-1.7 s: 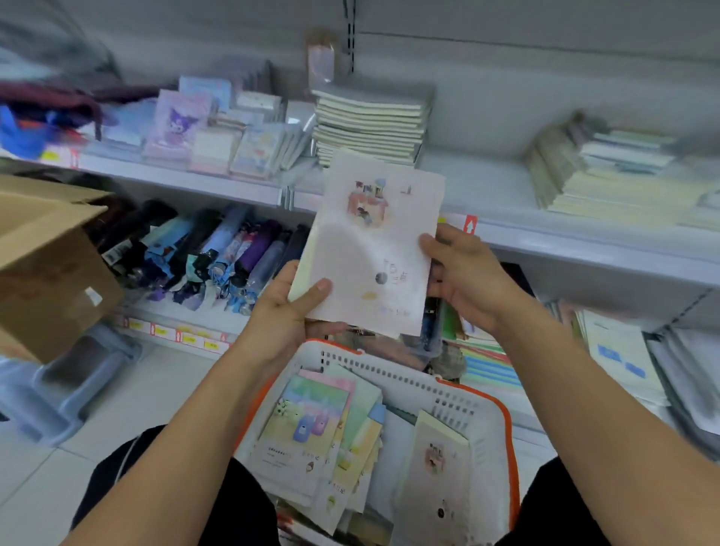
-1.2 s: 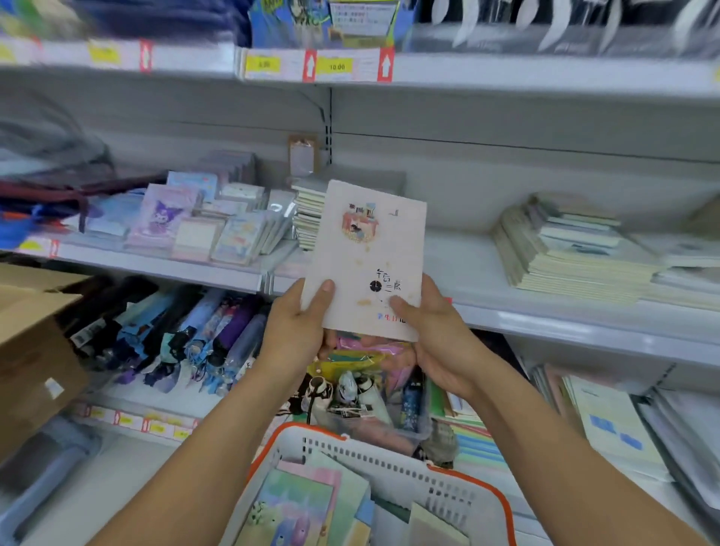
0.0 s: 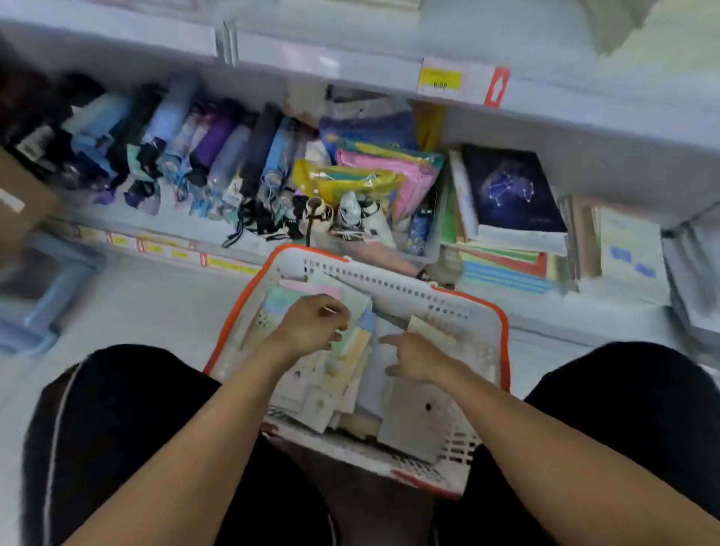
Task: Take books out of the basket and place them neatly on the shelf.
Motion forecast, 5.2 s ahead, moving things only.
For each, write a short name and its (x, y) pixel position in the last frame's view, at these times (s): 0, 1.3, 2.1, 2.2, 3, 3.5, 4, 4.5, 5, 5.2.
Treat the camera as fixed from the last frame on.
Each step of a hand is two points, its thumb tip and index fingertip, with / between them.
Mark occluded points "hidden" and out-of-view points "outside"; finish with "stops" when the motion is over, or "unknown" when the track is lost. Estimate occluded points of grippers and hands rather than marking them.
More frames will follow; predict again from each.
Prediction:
pale pink illustrated notebook: (419, 408) (367, 352) (356, 347) (356, 345) (351, 237) hidden hidden hidden hidden hidden
light blue illustrated notebook: hidden (419, 393) (426, 416) (426, 416) (377, 312) outside outside hidden hidden hidden
light blue illustrated notebook: hidden hidden hidden hidden (430, 415) (430, 415) (430, 415) (430, 415) (430, 415) (391, 391)
left hand: (348, 314)/(348, 320) (343, 357)/(349, 324) (335, 356)/(326, 300) (331, 352)/(333, 296) (332, 296)/(328, 242) (260, 17)/outside outside (338, 166)/(347, 169) (383, 363)/(378, 367) (386, 393)/(382, 364)
right hand: (384, 370)/(380, 339) (413, 407)/(393, 383) (420, 375)/(422, 342) (428, 368)/(427, 336) (402, 215)/(419, 184) (366, 1)/outside outside (421, 149)/(415, 176) (408, 404)/(427, 399) (373, 341)/(371, 346)

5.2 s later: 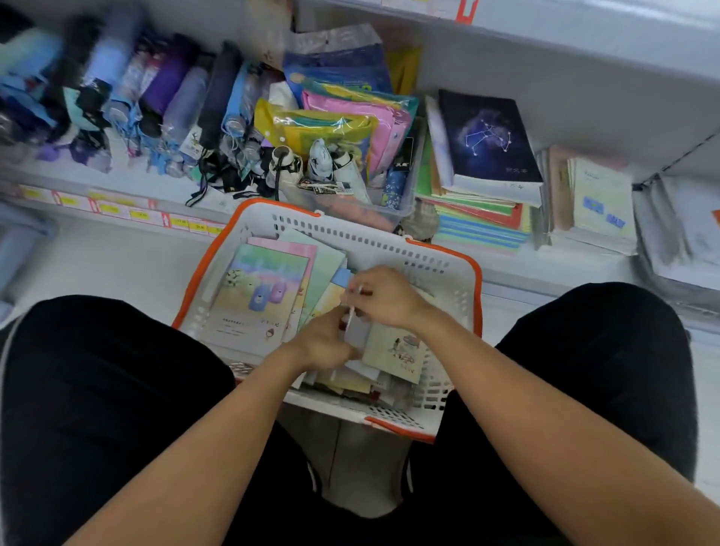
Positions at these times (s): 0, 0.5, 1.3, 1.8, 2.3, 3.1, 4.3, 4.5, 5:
light blue illustrated notebook: (356, 329) (321, 271) (320, 179) hidden outside hidden hidden hidden hidden
cream illustrated notebook: (398, 347) (412, 324) (328, 273) outside outside hidden hidden hidden hidden
pastel notebook with blue and purple bears: (254, 299) (254, 299) (254, 299) (254, 299) (256, 300) (259, 300) (338, 306) (335, 304) (337, 326)
blue notebook with three rabbits: hidden hidden hidden hidden hidden hidden (264, 305) (290, 293) (334, 266)
left hand: (360, 344)/(356, 317) (303, 291)/(317, 276) (302, 265)/(285, 208) outside outside (282, 288)/(230, 291) (277, 306)/(221, 302) (279, 311)/(255, 307) (297, 309)/(297, 299)
right hand: (345, 293)/(344, 298) (372, 332)/(392, 333) (364, 245)/(394, 220) outside outside (309, 321)/(331, 314) (374, 316)/(373, 308) (370, 311)/(368, 305) (363, 317)/(364, 313)

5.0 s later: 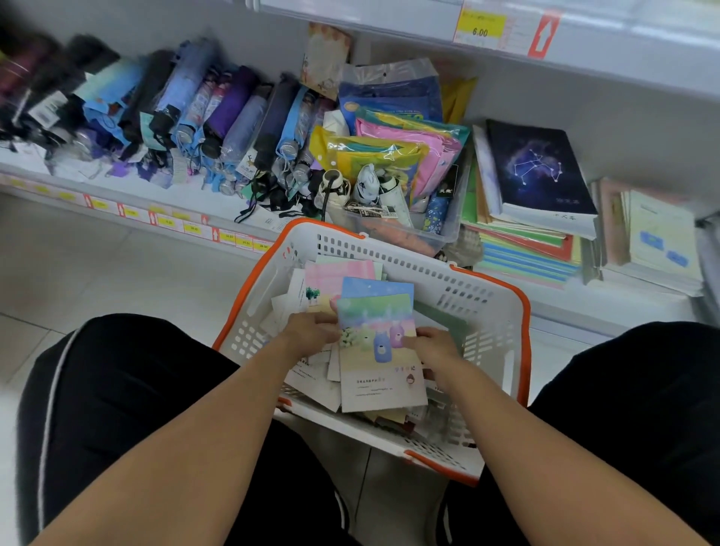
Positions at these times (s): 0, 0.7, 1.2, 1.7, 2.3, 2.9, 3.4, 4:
pastel notebook with blue and purple bears: (380, 351) hidden outside hidden hidden hidden hidden hidden
blue notebook with three rabbits: (377, 289) outside hidden hidden hidden hidden hidden hidden
pink teacup notebook: (333, 284) (333, 284) (333, 284) (333, 284) (363, 316) (380, 327) (395, 320) (391, 149)
left hand: (337, 330)/(337, 320) outside outside (351, 250)/(335, 247) (340, 337)/(325, 325) (332, 344)/(339, 310) (362, 338)/(352, 321) (335, 208)/(346, 192)
right hand: (403, 343)/(404, 338) outside outside (373, 260)/(377, 266) (398, 335)/(407, 349) (408, 362)/(398, 355) (425, 351)/(420, 335) (412, 252)/(405, 231)

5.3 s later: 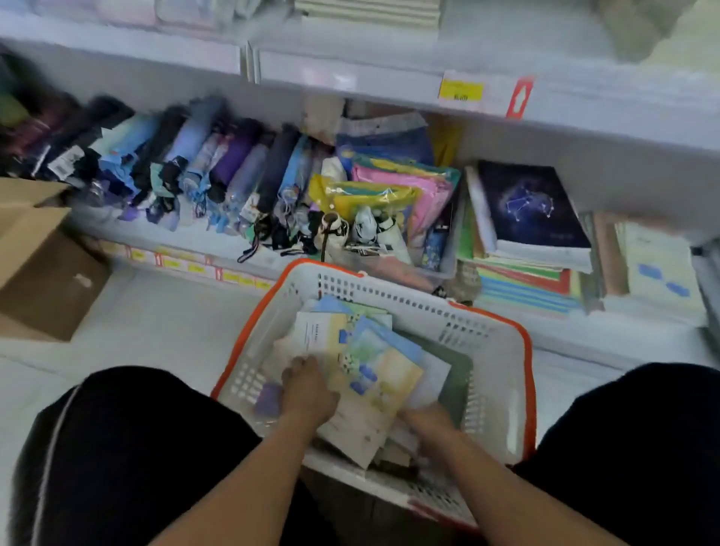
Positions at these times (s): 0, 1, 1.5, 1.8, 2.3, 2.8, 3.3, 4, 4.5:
yellow notebook with small bears: (369, 394) (384, 406) (327, 364) (326, 369) (316, 332) outside hidden hidden hidden
blue notebook with three rabbits: (388, 335) (388, 335) (384, 400) (385, 399) (442, 315) (368, 167) outside hidden hidden
notebook bunch with blue rabbit cover: hidden hidden hidden hidden (384, 386) (384, 386) (384, 386) (384, 386) (400, 390)
left hand: (338, 390)/(310, 367) (360, 387)/(352, 359) (308, 358)/(308, 349) (301, 364)/(304, 351) (300, 315)/(305, 301) (336, 127)/(303, 78) outside (359, 377)/(347, 379) (380, 378)/(371, 372)
right hand: (391, 405)/(404, 420) (413, 390)/(417, 395) (406, 386)/(426, 383) (407, 393)/(426, 386) (487, 292)/(487, 286) (407, 149)/(406, 132) outside (402, 404)/(417, 415) (401, 392)/(412, 400)

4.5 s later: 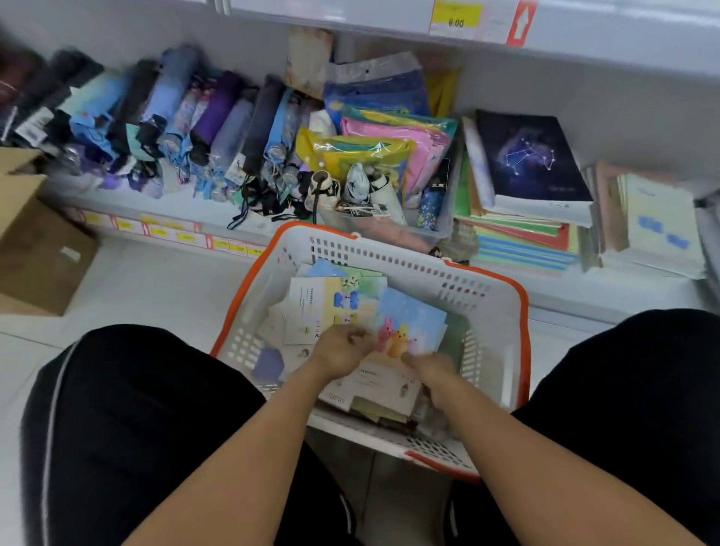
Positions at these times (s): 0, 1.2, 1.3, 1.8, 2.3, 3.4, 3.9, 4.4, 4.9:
notebook bunch with blue rabbit cover: (396, 349) (378, 301) (374, 265) outside outside hidden hidden hidden hidden
notebook bunch with green pink-bear cover: hidden hidden hidden (331, 281) hidden (370, 350) (384, 334) (384, 334) (351, 231)
left hand: (376, 339)/(367, 334) (351, 301)/(349, 285) (340, 270)/(344, 251) outside outside (348, 342)/(337, 339) (330, 329)/(323, 332) (344, 326)/(336, 343) (316, 261)/(314, 182)
right hand: (397, 352)/(409, 360) (395, 321)/(396, 293) (390, 293)/(413, 247) outside outside (386, 338)/(387, 336) (395, 336)/(392, 338) (402, 330)/(400, 322) (381, 244)/(377, 193)

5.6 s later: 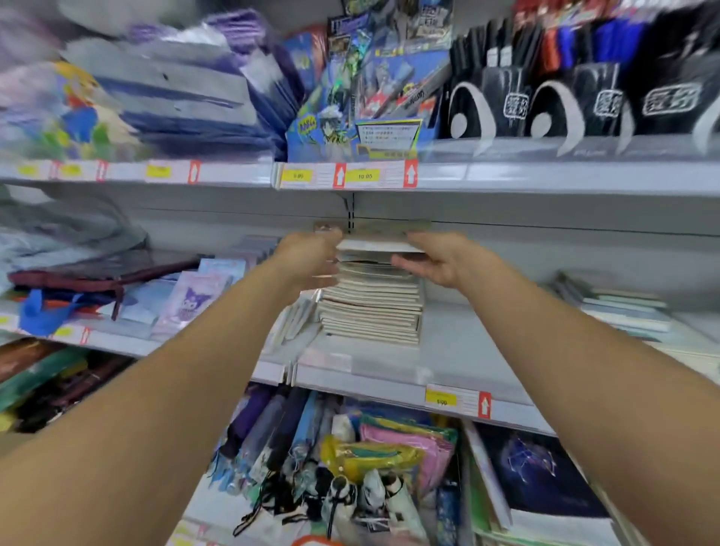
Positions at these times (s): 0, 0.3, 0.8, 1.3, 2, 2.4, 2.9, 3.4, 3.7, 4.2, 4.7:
left hand: (344, 233)/(339, 245) (331, 243)/(315, 244) (342, 233)/(338, 244) (375, 245)/(346, 233) (388, 261)/(368, 247) (377, 265)/(355, 246) outside/(357, 531) outside outside outside outside
right hand: (404, 239)/(405, 237) (429, 243)/(430, 257) (429, 227)/(418, 238) (366, 270)/(393, 253) (386, 246)/(392, 250) (399, 267)/(416, 252) outside outside outside outside outside

